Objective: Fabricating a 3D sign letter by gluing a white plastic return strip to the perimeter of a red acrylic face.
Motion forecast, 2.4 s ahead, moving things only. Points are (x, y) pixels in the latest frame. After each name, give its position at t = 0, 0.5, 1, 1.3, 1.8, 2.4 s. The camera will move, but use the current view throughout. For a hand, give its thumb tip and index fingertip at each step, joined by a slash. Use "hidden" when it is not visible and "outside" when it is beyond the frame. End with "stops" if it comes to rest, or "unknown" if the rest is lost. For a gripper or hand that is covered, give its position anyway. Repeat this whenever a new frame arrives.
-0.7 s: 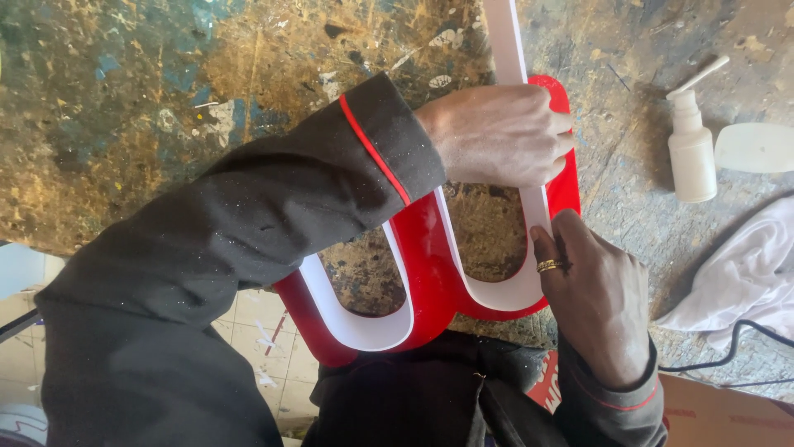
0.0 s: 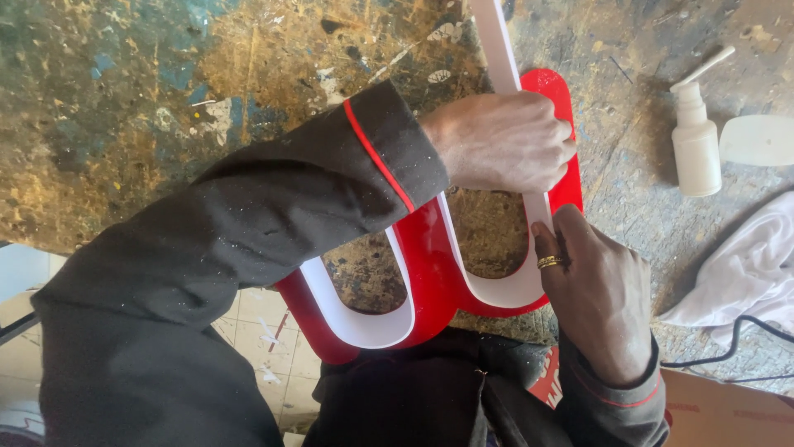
left hand: (544, 138)/(521, 150) (530, 116)/(514, 125) (519, 107)/(510, 102) (521, 110)/(521, 101) (518, 118)/(523, 105) (502, 97)/(529, 102)
right hand: (540, 231)/(569, 249) (545, 233)/(575, 254) (546, 234)/(574, 251) (543, 233)/(573, 254) (540, 238)/(563, 249) (784, 156)/outside

